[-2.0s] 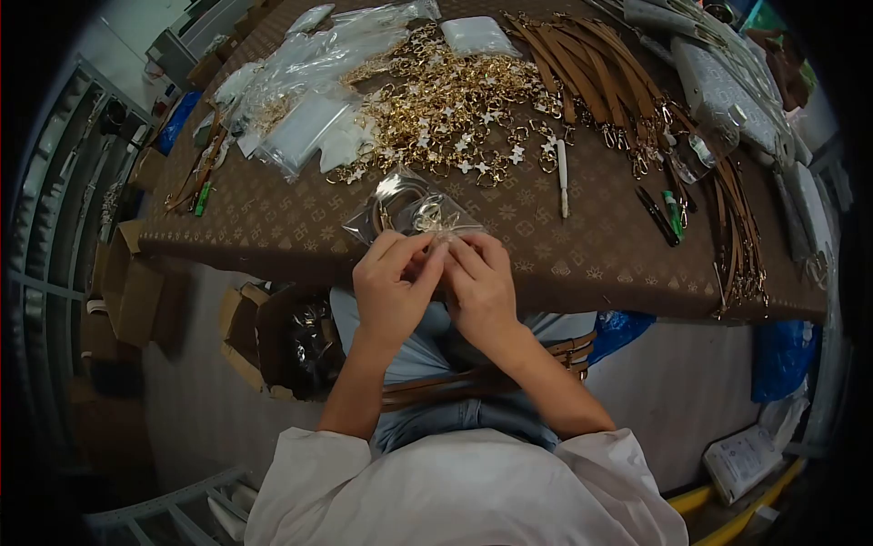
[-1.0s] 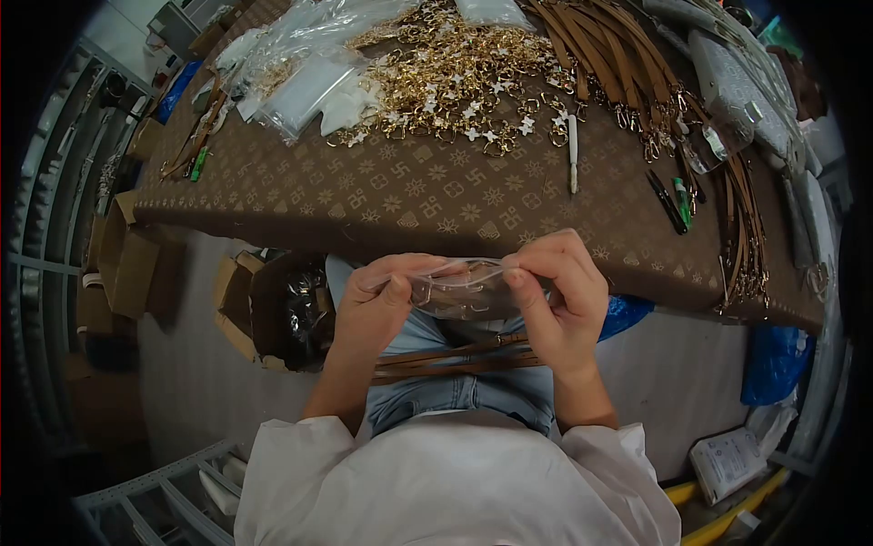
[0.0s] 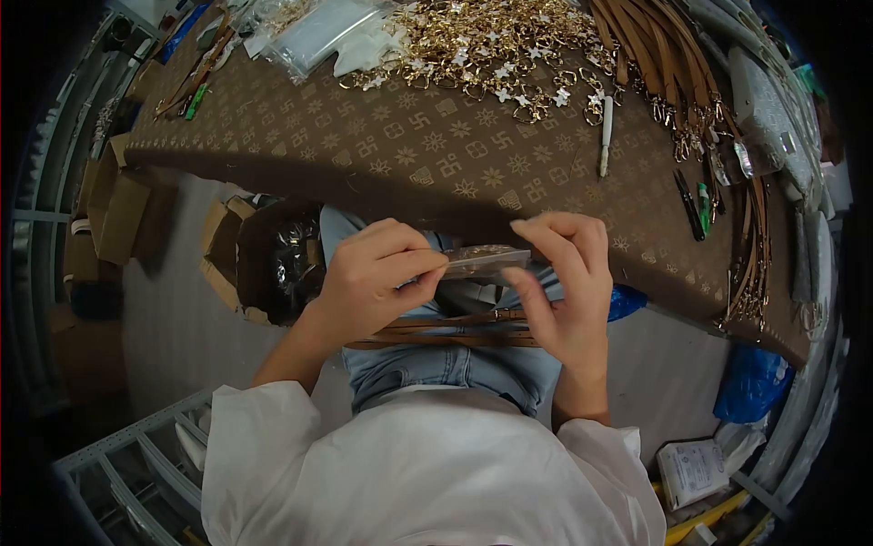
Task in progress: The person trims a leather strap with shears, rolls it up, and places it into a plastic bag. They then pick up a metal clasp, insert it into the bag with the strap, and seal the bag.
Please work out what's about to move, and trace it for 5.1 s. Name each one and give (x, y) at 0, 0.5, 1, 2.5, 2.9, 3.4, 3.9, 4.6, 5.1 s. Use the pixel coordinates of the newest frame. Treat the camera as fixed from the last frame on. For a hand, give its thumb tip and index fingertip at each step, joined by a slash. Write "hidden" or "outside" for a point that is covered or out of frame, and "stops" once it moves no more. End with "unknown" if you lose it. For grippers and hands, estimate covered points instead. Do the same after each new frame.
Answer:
clear zip bag with coiled strap: (480, 263) (435, 327) hidden hidden hidden hidden hidden hidden hidden
long brown leather strap: hidden hidden (450, 336) (476, 317) (476, 323) (480, 325) (444, 253) (474, 234) (496, 250)
black thread snips: (689, 206) (689, 206) (689, 206) (689, 206) (689, 206) (689, 206) (689, 206) (694, 203) (540, 291)
left hand: (434, 274)/(439, 266) (407, 336)/(390, 332) (290, 295)/(275, 280) (396, 317)/(381, 333) (422, 328)/(420, 345) (426, 324)/(430, 327) (483, 272)/(496, 268) (467, 270)/(496, 281) (485, 290)/(507, 300)
right hand: (514, 266)/(522, 251) (459, 330)/(472, 316) (510, 325)/(513, 320) (582, 321)/(583, 325) (533, 319)/(532, 327) (528, 326)/(529, 329) (493, 296)/(499, 280) (697, 212)/(699, 214) (524, 308)/(539, 262)

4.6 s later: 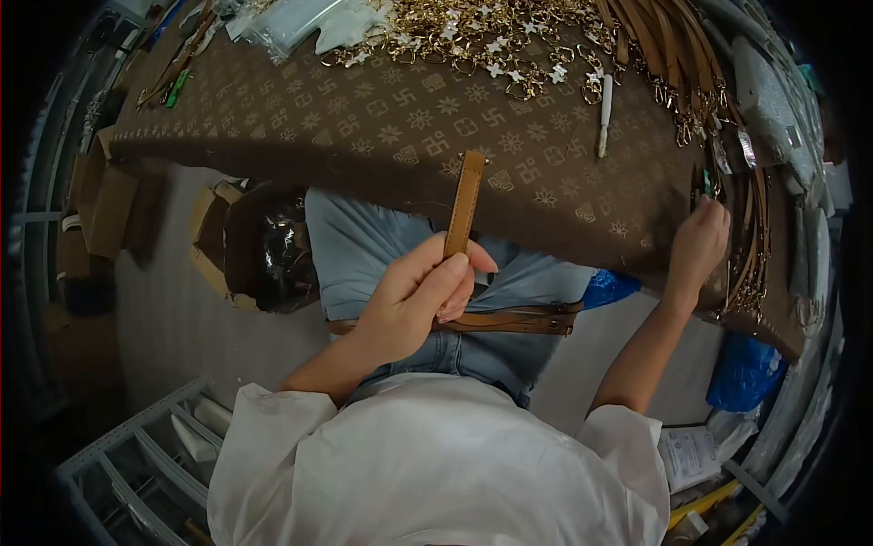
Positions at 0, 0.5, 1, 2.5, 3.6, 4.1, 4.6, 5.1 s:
long brown leather strap: (461, 218) (486, 235) (485, 237) (490, 240) (492, 242) (477, 222) (468, 238) (447, 262)
black thread snips: (696, 190) (534, 279) (530, 281) (531, 287) (614, 234) (625, 170) stops
green lighter: (709, 182) (709, 182) (709, 182) (709, 182) (709, 182) (709, 193) (620, 226) (502, 282)
left hand: (454, 257)/(485, 269) (473, 280)/(497, 290) (478, 282)/(489, 303) (480, 291)/(509, 268) (483, 292)/(516, 280) (473, 260)/(499, 226) (450, 275)/(476, 252) (439, 300)/(451, 275)
right hand: (700, 200)/(701, 202) (516, 299)/(533, 249) (514, 297)/(530, 255) (517, 301)/(530, 262) (598, 234)/(616, 206) (707, 189)/(712, 188) (629, 231)/(616, 218) (496, 282)/(493, 278)

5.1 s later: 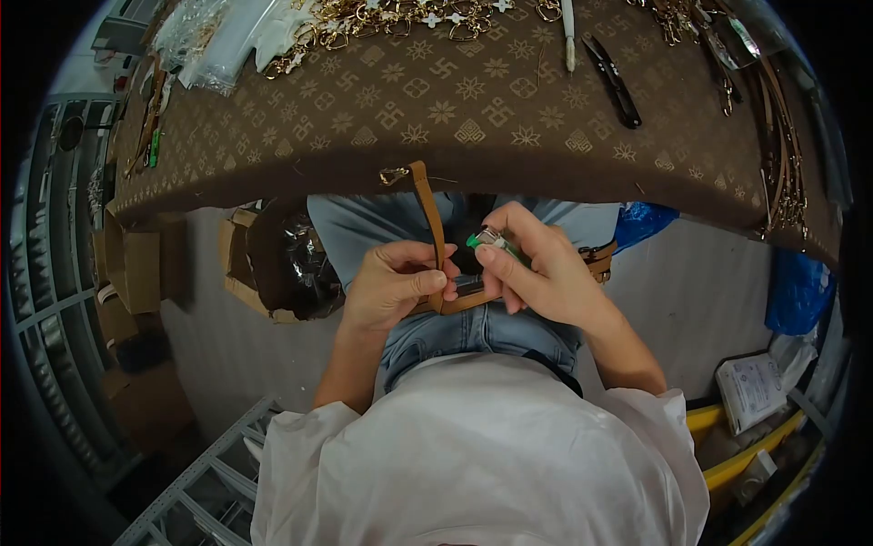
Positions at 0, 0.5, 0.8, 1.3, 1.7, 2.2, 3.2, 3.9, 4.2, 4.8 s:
long brown leather strap: (436, 235) (438, 233) (430, 232) (434, 233) (435, 231) (457, 233) (490, 248) (518, 200) (698, 97) (675, 91)
green lighter: (494, 244) (476, 249) (489, 228) (478, 251) (468, 246) (491, 231) (543, 207) (739, 111) stops
left hand: (436, 278)/(446, 248) (438, 274)/(441, 248) (433, 276)/(439, 250) (439, 277)/(444, 247) (439, 276)/(448, 247) (433, 276)/(458, 259) (458, 264)/(497, 261) (449, 144)/(467, 135) outside outside
right hand: (485, 247)/(487, 242) (462, 212)/(475, 260) (491, 201)/(476, 234) (466, 213)/(483, 270) (465, 214)/(478, 263) (464, 253)/(457, 238) (507, 218)/(503, 200) (568, 245)/(572, 234) (724, 153)/(712, 168) (698, 126)/(693, 140)

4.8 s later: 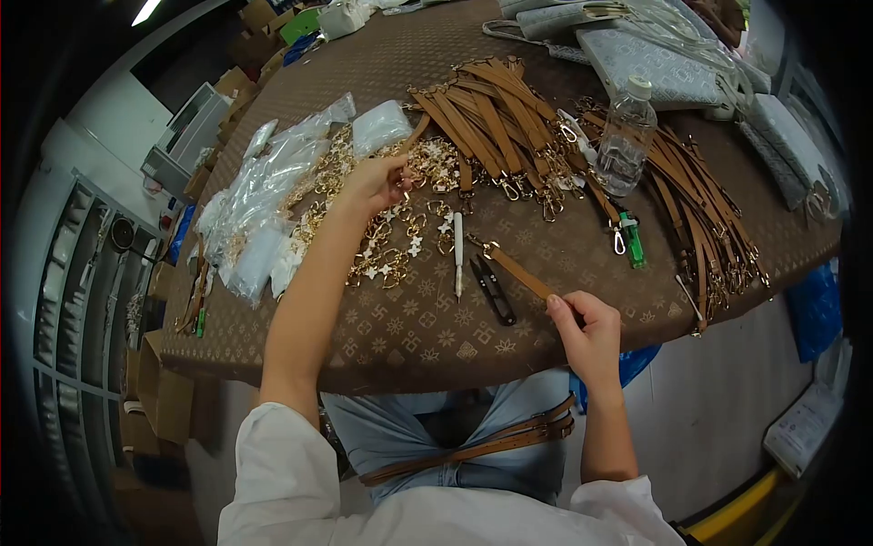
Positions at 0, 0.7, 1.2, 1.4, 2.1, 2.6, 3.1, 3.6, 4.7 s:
long brown leather strap: (529, 280) (322, 410) (304, 392) (259, 434) (371, 437) (388, 460) (338, 397) (423, 436) (412, 423)
short brown leather strap: (413, 136) (353, 336) (310, 378) (262, 426) (370, 429) hidden hidden hidden hidden
left hand: (405, 156)/(406, 165) (325, 395)/(351, 383) (285, 420)/(301, 433) (239, 460)/(270, 474) (389, 460)/(395, 440) (385, 451)/(391, 477) (286, 384)/(321, 389) (415, 466)/(439, 431) (444, 486)/(427, 442)
right hand: (553, 300)/(559, 310) (341, 386)/(340, 377) (320, 382)/(307, 358) (262, 395)/(252, 382) (400, 470)/(402, 484) (408, 466)/(404, 447) (431, 444)/(441, 436) (450, 424)/(468, 415) (445, 471)/(451, 475)

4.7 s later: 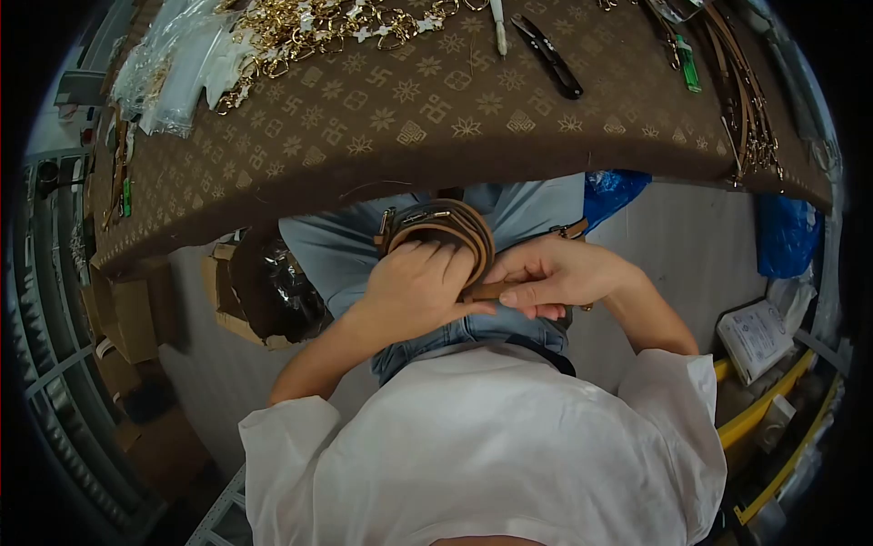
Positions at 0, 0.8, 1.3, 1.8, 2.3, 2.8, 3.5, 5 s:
long brown leather strap: (439, 236) (443, 298) (432, 297) (417, 295) (406, 299) (405, 301) (404, 298) (385, 240)
left hand: (491, 326)/(460, 262) (369, 308)/(398, 328) (361, 303)/(396, 331) (350, 290)/(390, 319) (333, 285)/(386, 330) (335, 285)/(387, 334) (329, 284)/(386, 328) (394, 264)/(406, 244)
right hand: (503, 303)/(503, 308) (538, 280)/(512, 290) (502, 305)/(499, 288) (506, 291)/(478, 286) (520, 286)/(480, 282) (502, 288)/(484, 296) (504, 279)/(481, 286) (473, 260)/(460, 293)

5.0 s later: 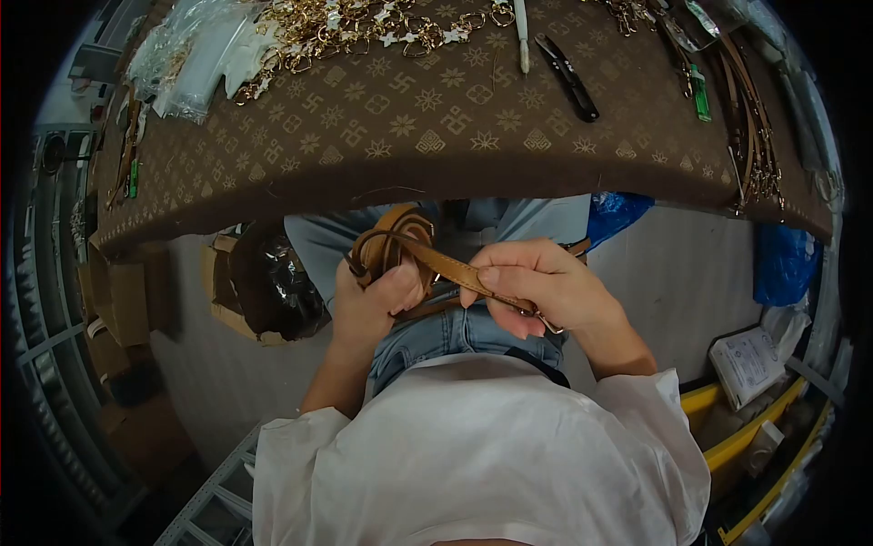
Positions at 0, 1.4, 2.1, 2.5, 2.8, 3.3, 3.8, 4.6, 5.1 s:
long brown leather strap: (400, 246) (359, 213) (358, 229) (359, 229) (359, 228) (363, 226) (372, 223) (368, 224) (384, 232)
black thread snips: (569, 79) (548, 125) (447, 250) (443, 254) (441, 251) (446, 248) (451, 247) (531, 156) (604, 89)
left hand: (407, 269)/(419, 251) (375, 217)/(391, 236) (377, 232)/(391, 250) (378, 233)/(393, 248) (380, 233)/(395, 248) (384, 230)/(399, 247) (394, 228)/(408, 246) (390, 228)/(405, 247) (414, 238)/(413, 242)
right hand: (485, 271)/(470, 302) (541, 143)/(539, 121) (458, 274)/(437, 224) (462, 274)/(438, 226) (462, 273)/(441, 225) (467, 270)/(453, 225) (478, 265)/(468, 203) (538, 179)/(550, 132) (447, 268)/(443, 247)

